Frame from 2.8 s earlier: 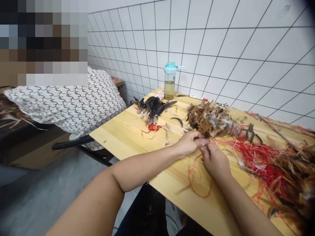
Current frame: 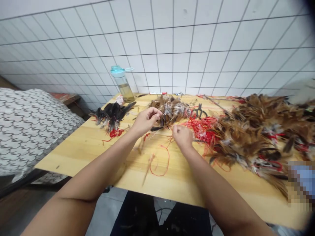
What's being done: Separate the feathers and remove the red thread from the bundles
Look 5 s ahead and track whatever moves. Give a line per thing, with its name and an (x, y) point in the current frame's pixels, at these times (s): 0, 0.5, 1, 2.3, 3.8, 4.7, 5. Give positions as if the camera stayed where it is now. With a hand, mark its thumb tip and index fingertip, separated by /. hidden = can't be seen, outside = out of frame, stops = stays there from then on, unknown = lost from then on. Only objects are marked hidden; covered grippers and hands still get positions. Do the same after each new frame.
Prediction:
left hand: (160, 117)/(162, 116) (153, 123)/(156, 124) (148, 122)/(150, 124) (158, 128)/(156, 131) (158, 131)/(159, 131) stops
right hand: (175, 125)/(174, 133) (180, 121)/(183, 129) (178, 124)/(181, 121) (162, 131)/(161, 130) stops

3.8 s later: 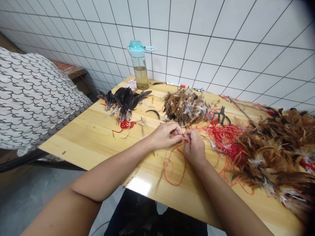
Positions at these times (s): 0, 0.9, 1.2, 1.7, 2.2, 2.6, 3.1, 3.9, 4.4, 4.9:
left hand: (179, 135)/(180, 136) (179, 133)/(179, 135) (179, 134)/(179, 136) (181, 135)/(180, 136) (179, 133)/(181, 133) (180, 134)/(180, 135) (180, 132)/(178, 135) (179, 131)/(180, 133) (179, 128)/(177, 128) (177, 130)/(176, 129)

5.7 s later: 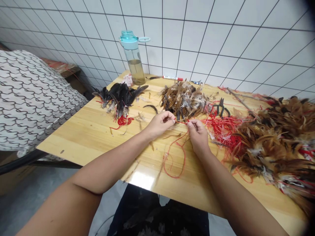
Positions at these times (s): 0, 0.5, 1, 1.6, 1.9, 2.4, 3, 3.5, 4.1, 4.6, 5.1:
looped red thread: (176, 146) (176, 146) (175, 148) (175, 151) stops
small bunch of dark feathers: hidden hidden hidden (169, 121) (169, 121) (175, 117) (180, 116) (184, 115) (184, 115) (180, 117) (179, 117)
left hand: (176, 121)/(174, 122) (171, 119)/(173, 114) (181, 127)/(179, 129) (143, 98)/(143, 100) (149, 108)/(152, 107) (167, 119)/(167, 121) (181, 125)/(176, 126) (154, 113)/(158, 112) (170, 119)/(173, 121) (177, 123)/(175, 127) (179, 128)/(177, 128)
right hand: (188, 122)/(187, 124) (187, 123)/(188, 124) (183, 127)/(183, 126) (179, 132)/(177, 134) (180, 131)/(178, 132) (184, 126)/(182, 126) (180, 127)/(179, 132) (184, 125)/(182, 130) (184, 125)/(181, 129) (180, 128)/(178, 131) (178, 128)/(177, 132)

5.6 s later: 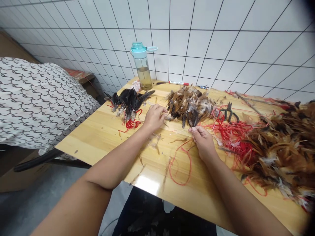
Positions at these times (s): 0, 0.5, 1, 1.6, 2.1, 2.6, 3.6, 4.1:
small bunch of dark feathers: (192, 118) (193, 119) (190, 120) (188, 122) (191, 120) (198, 117) (203, 116) (201, 117)
curved black feathers: hidden hidden hidden hidden hidden (176, 116) (177, 127) (177, 130)
left hand: (165, 115)/(167, 113) (171, 118)/(170, 119) (186, 127)/(179, 127) (188, 129)/(181, 128) (175, 119)/(175, 118) (174, 120)/(172, 119) (171, 120)/(172, 120) (173, 122)/(175, 123)
right hand: (191, 127)/(189, 132) (191, 128)/(189, 132) (187, 131)/(185, 135) (185, 132)/(185, 138) (189, 130)/(187, 134) (194, 127)/(191, 130) (198, 126)/(195, 129) (197, 127)/(194, 130)

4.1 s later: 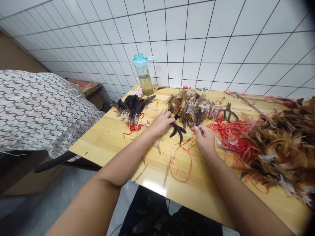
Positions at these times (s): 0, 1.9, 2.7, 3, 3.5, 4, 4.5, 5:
small bunch of dark feathers: (199, 118) (213, 115) (208, 115) (206, 116) stops
curved black feathers: (177, 131) (186, 132) stops
right hand: (195, 127)/(193, 131) (206, 123)/(202, 127) (203, 124)/(200, 127) (200, 125)/(198, 128) stops

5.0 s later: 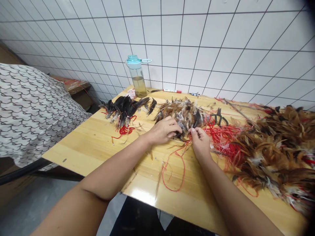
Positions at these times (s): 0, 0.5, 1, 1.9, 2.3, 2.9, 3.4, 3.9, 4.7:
small bunch of dark feathers: (197, 119) (196, 120) (189, 121) (196, 121) (199, 120) (196, 120) (196, 121) (187, 123) (194, 121)
left hand: (176, 132)/(181, 133) (180, 134)/(182, 138) (182, 124)/(176, 125) (174, 122)/(176, 119) (180, 124)/(187, 122) (176, 122)/(174, 124) (176, 128)/(175, 129) (177, 127)/(177, 128) (172, 122)/(173, 122)

